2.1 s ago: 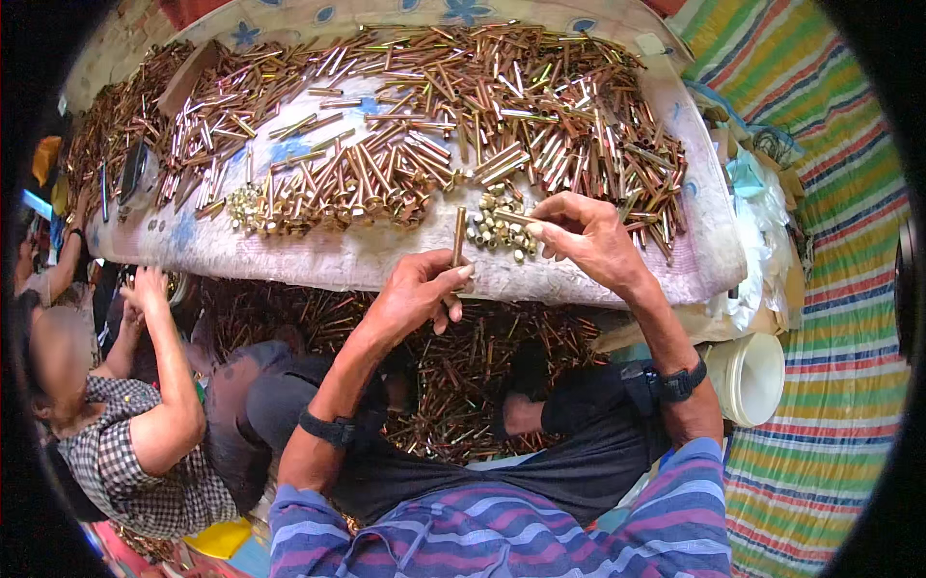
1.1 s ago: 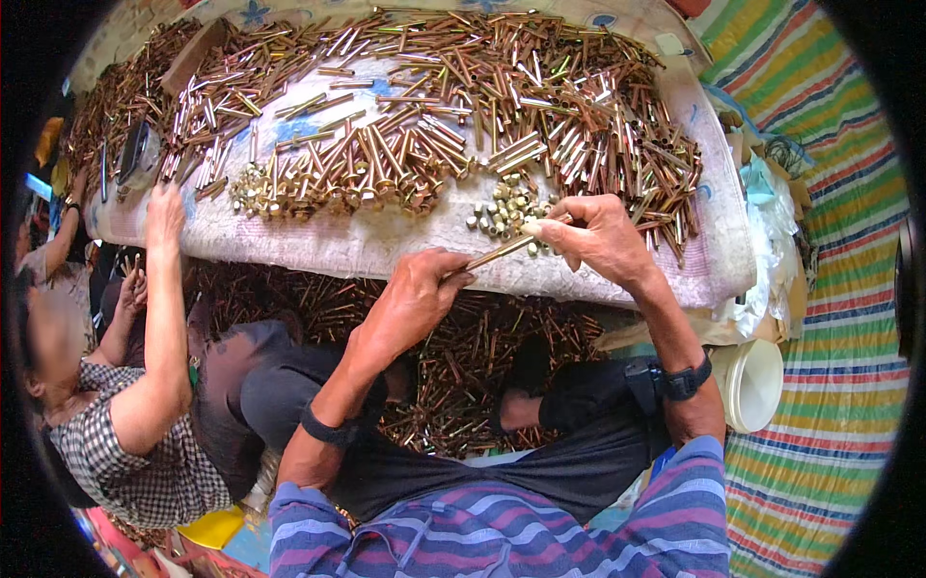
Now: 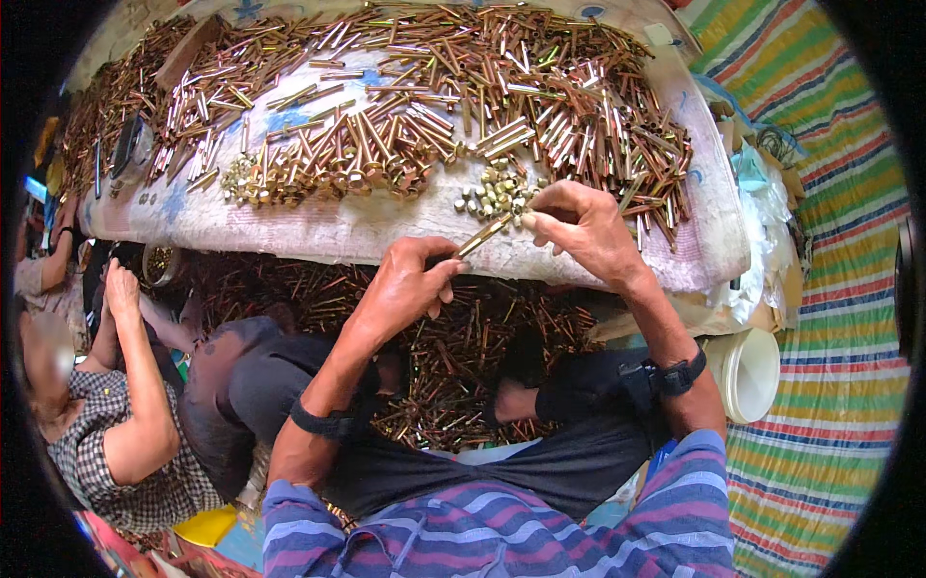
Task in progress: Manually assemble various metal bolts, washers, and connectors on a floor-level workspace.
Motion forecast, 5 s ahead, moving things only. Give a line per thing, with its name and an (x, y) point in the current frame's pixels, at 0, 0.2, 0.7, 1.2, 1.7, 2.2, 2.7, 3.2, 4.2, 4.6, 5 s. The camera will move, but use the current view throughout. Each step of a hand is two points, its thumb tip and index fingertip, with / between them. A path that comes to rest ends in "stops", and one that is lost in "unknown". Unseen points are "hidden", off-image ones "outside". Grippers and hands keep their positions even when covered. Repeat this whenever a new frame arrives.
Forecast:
long brass-colored bolt: (466, 250) (471, 252) (468, 255) (464, 259) (458, 257) (459, 262) (457, 267) (461, 267) (485, 280) (487, 272) (488, 271)
slotted metal anchor sleeve: (485, 236) (491, 238) (488, 243) (486, 248) (480, 247) (477, 256) (475, 261) (480, 262) (508, 276) (510, 268) (509, 267)
small cone nut: (519, 220) (524, 220) (524, 226) (517, 232) (512, 234) (508, 248) (505, 252) (510, 255) hidden hidden hidden
left hand: (461, 265)/(461, 265) (464, 267)/(465, 267) (460, 271)/(462, 271) (455, 274)/(455, 275) (452, 272)/(452, 273) (454, 277)/(448, 283) (451, 280)/(450, 278) (458, 283)/(453, 280) (474, 292)/(475, 275) (475, 280)/(480, 268) (474, 278)/(475, 265)
right hand: (531, 220)/(534, 216) (531, 224)/(528, 211) (534, 237)/(527, 217) (527, 241)/(520, 222) (522, 242)/(516, 223) (516, 243)/(527, 243) (508, 260)/(528, 266) (517, 261)/(531, 261) (541, 267)/(559, 307) (546, 261)/(563, 302) (539, 253)/(559, 294)

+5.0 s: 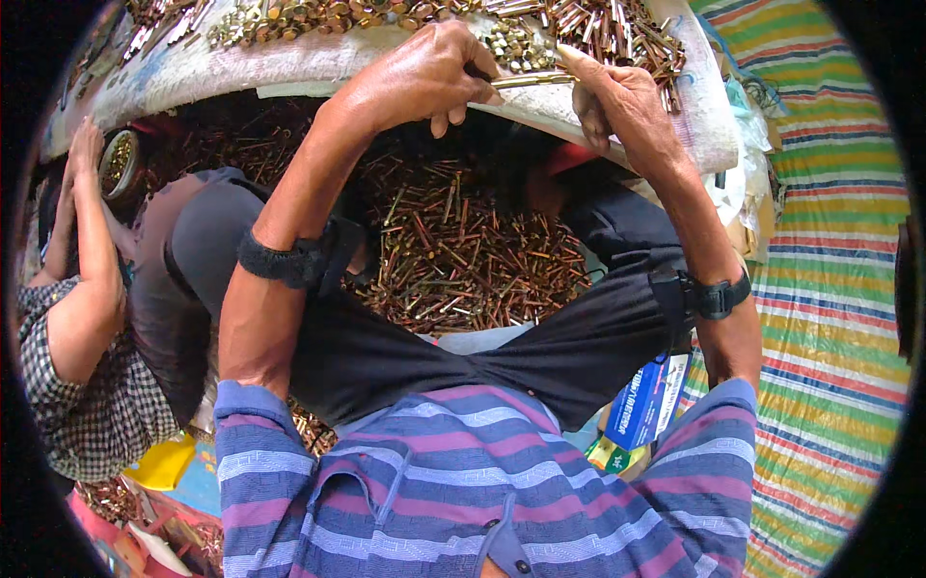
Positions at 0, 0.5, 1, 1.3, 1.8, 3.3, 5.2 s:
long brass-colored bolt: (509, 82) (495, 110) (483, 219) hidden hidden hidden hidden
slotted metal anchor sleeve: (532, 79) (515, 106) (495, 212) hidden hidden hidden hidden
left hand: (495, 87)/(491, 84) (489, 123)/(472, 112) (408, 57)/(391, 48) (319, 149)/(315, 114) (298, 203)/(292, 162) (300, 223)/(283, 166) (317, 242)/(301, 172)
right hand: (569, 61)/(579, 114) (556, 92)/(561, 137) (500, 199)/(530, 209) (454, 192)/(458, 176) (518, 252)/(522, 256) (509, 267)/(509, 257) (405, 242)/(408, 231)

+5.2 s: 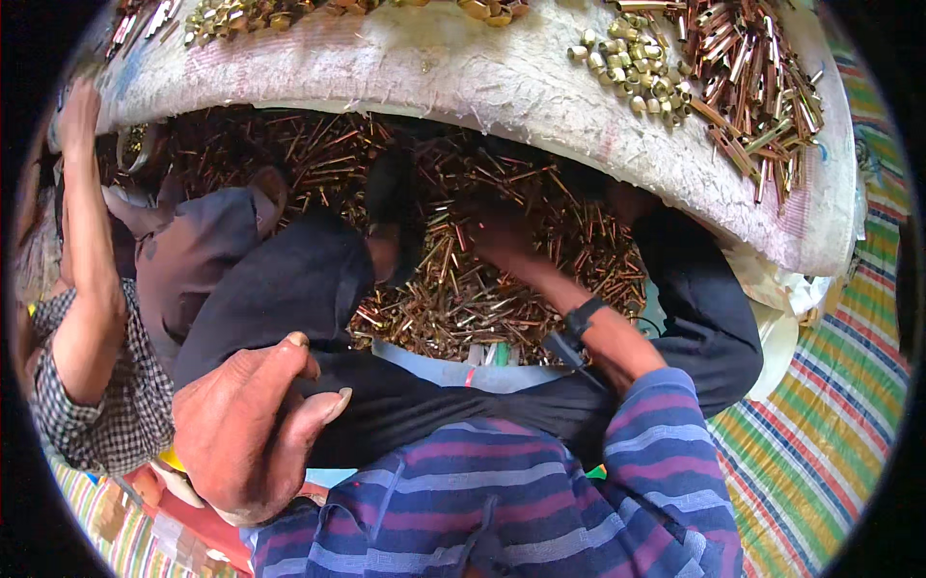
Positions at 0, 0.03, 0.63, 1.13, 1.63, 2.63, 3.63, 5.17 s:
left hand: (337, 399)/(299, 339) (337, 399)/(300, 339) (333, 385)/(302, 331) (342, 382)/(314, 317) (319, 356)/(293, 306) (276, 335)/(269, 264) (468, 26)/(475, 39) (509, 43)/(522, 50)
right hand: (458, 243)/(464, 227) (461, 238)/(467, 220) (451, 287)/(445, 269) (507, 243)/(503, 224) (516, 298)/(511, 279) (541, 304)/(548, 261) outside (536, 22)/(553, 2)

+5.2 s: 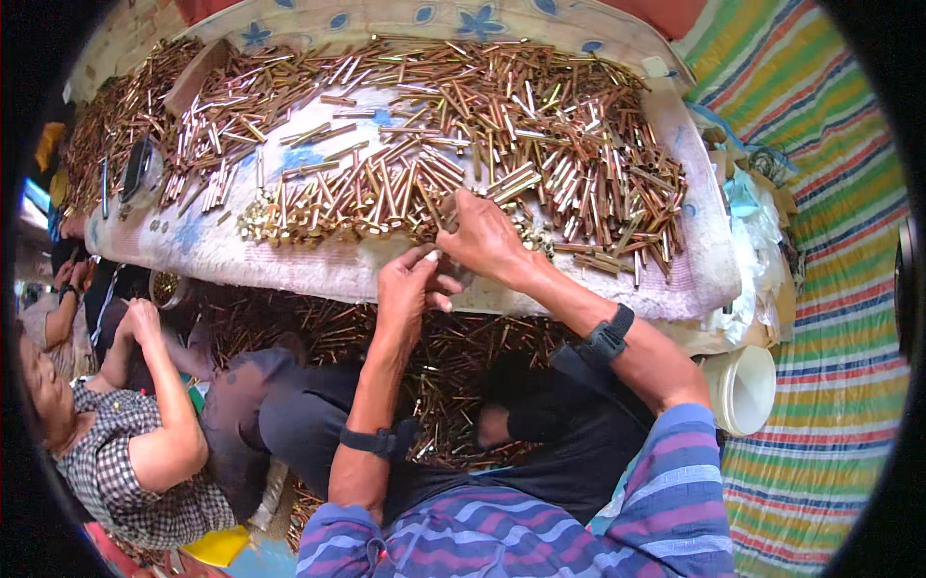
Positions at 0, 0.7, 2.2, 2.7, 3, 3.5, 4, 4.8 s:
long brass-colored bolt: (433, 212) (423, 243) (452, 260) (453, 263) (447, 276) (442, 272) (440, 268) (446, 277)
slotted metal anchor sleeve: (514, 189) (509, 191) (495, 225) (500, 231) (470, 258) (458, 251) (453, 250) (461, 262)
left hand: (433, 252)/(444, 250) (443, 259)/(451, 272) (439, 286)/(436, 273) (436, 288)/(433, 274) (442, 290)/(439, 276) stops
right hand: (447, 231)/(456, 211) (519, 196)/(513, 186) (509, 222)/(509, 217) (508, 228)/(515, 226) (493, 239)/(501, 237) (479, 228)/(485, 235) (480, 248)/(488, 236) (488, 251)/(479, 233)

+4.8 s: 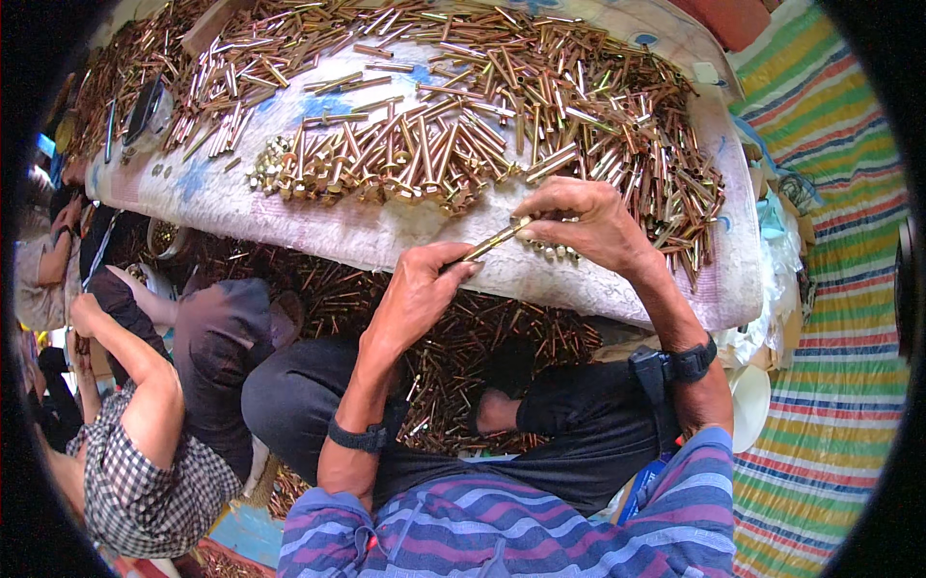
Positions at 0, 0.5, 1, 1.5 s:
slotted metal anchor sleeve: (496, 240) (495, 250) (493, 258) (494, 260)
small cone nut: (524, 221) (525, 230) (518, 243) (518, 247)
left hand: (471, 265)/(473, 254) (476, 276)/(474, 274) (474, 282)/(472, 280) (472, 284)/(470, 279)
right hand: (530, 232)/(523, 212) (529, 241)/(527, 226) (526, 242)/(532, 241) (518, 243)/(536, 261)

